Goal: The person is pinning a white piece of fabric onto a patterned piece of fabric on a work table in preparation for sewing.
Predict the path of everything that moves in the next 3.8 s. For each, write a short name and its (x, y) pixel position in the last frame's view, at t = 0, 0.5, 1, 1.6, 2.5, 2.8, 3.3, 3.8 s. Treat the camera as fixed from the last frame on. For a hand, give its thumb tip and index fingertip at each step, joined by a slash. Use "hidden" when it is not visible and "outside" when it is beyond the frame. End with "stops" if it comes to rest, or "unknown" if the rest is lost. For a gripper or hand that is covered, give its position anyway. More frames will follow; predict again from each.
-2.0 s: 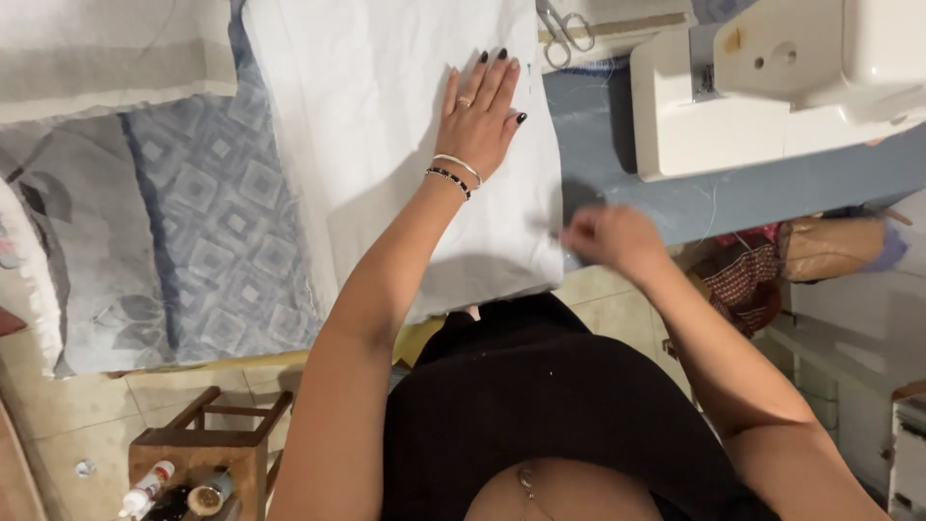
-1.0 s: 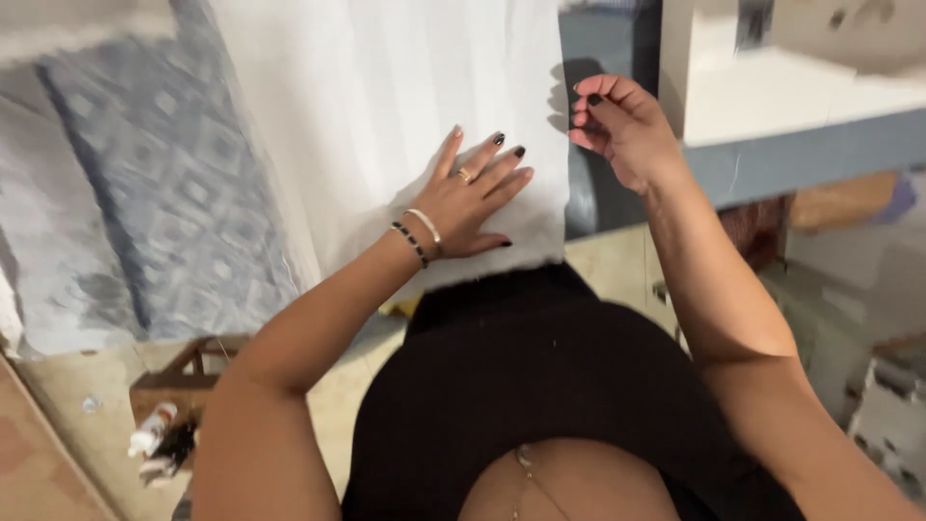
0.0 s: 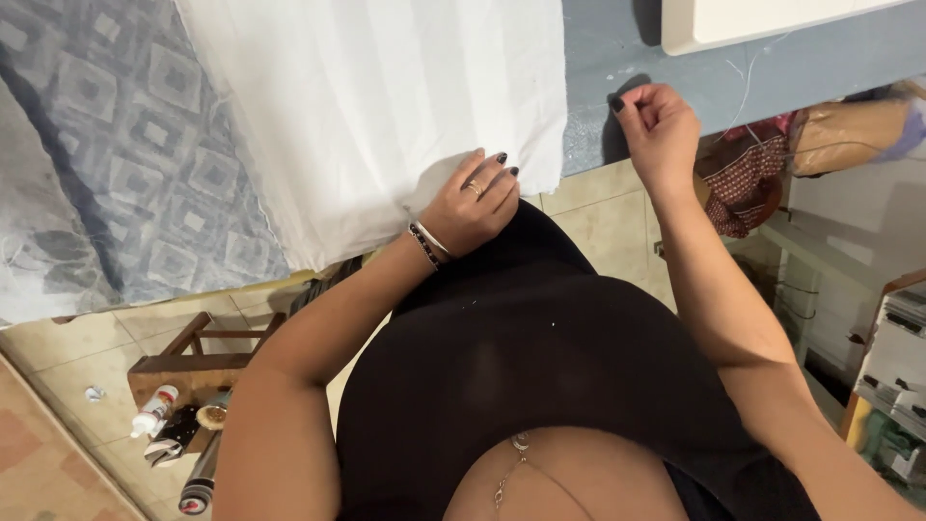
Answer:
white striped fabric: (391, 116) (384, 93) (375, 26) (392, 142) (402, 181) (398, 195) (422, 215) (454, 217)
left hand: (517, 186)/(517, 181) (509, 204)/(512, 201) (450, 235)/(458, 219) (427, 229)/(432, 222) (443, 269)/(445, 255) (468, 230)/(458, 220) (489, 218)/(479, 206) (490, 231)/(481, 230)
right hand: (620, 108)/(625, 104) (551, 192)/(561, 188) (548, 203)/(556, 198) (501, 229)/(501, 205) (525, 207)/(533, 205) (532, 217)/(533, 214) (538, 225)/(543, 220) (532, 225)/(535, 220)

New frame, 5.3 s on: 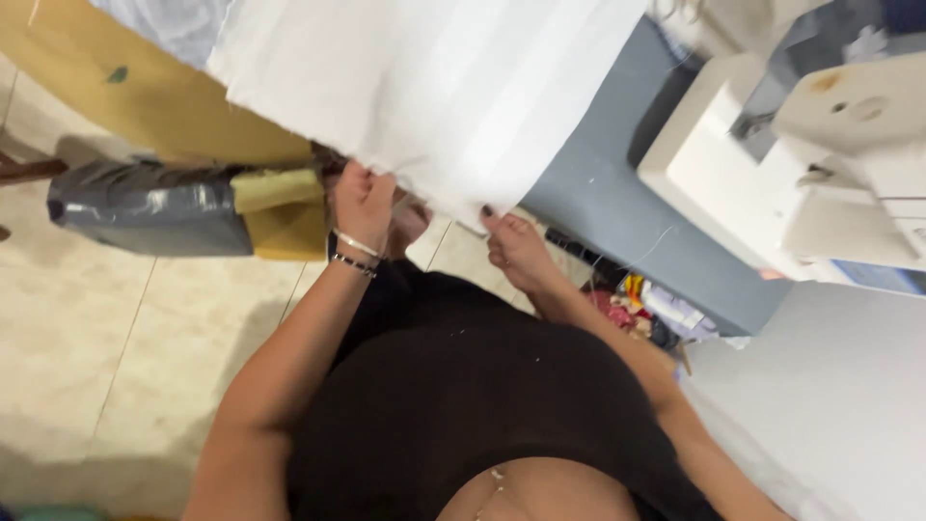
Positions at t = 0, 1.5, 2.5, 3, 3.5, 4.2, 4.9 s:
white striped fabric: (434, 87) (444, 131) (451, 137) (444, 142) (428, 107) (412, 48) (404, 36)
sewing pin: hidden (446, 172) (455, 193) (452, 190) stops
sewing pin: hidden hidden hidden hidden hidden (601, 97) (572, 69)
left hand: (384, 188)/(381, 166) (443, 207)/(423, 218) (452, 212)/(446, 198) (450, 210)/(454, 203) (437, 227)/(436, 212) (546, 94)/(567, 59) (559, 101)/(577, 17)
right hand: (482, 215)/(492, 233) (458, 166)/(442, 176) (457, 188)/(469, 199) (456, 190)/(459, 184) (584, 185)/(594, 176) (613, 104)/(601, 101) (584, 79)/(578, 68)

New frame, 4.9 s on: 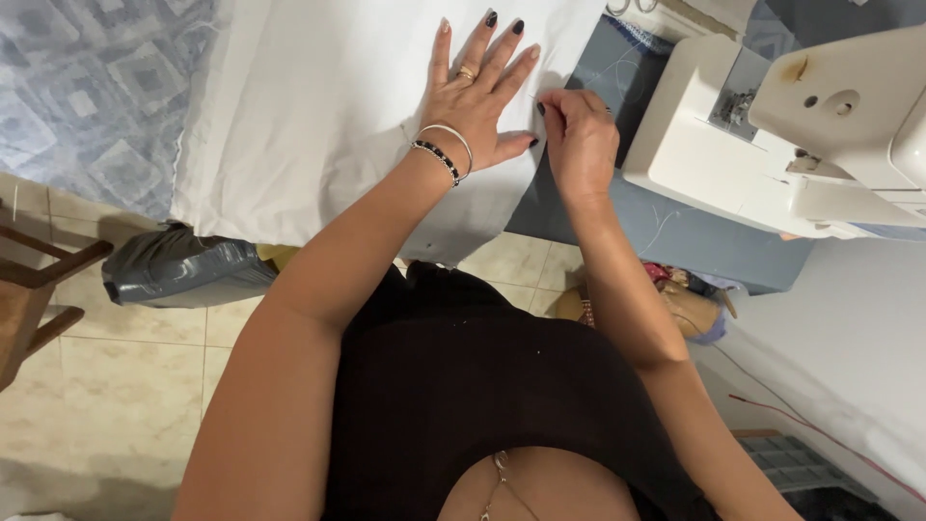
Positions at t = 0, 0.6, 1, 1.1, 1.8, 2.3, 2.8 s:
white striped fabric: (369, 116) (369, 116) (409, 135) (420, 148) (422, 20) outside (452, 11)
sewing pin: (540, 101) (573, 107) (521, 115) (522, 110) (530, 95) (540, 101) hidden
left hand: (533, 139)/(534, 50) (532, 100)/(544, 91) (541, 74)/(560, 79) unknown
right hand: (554, 108)/(546, 99) (584, 116)/(580, 117) (526, 125)/(522, 130) (524, 120)/(524, 123) (536, 97)/(531, 112) (542, 105)/(539, 111) (557, 136)/(563, 146)

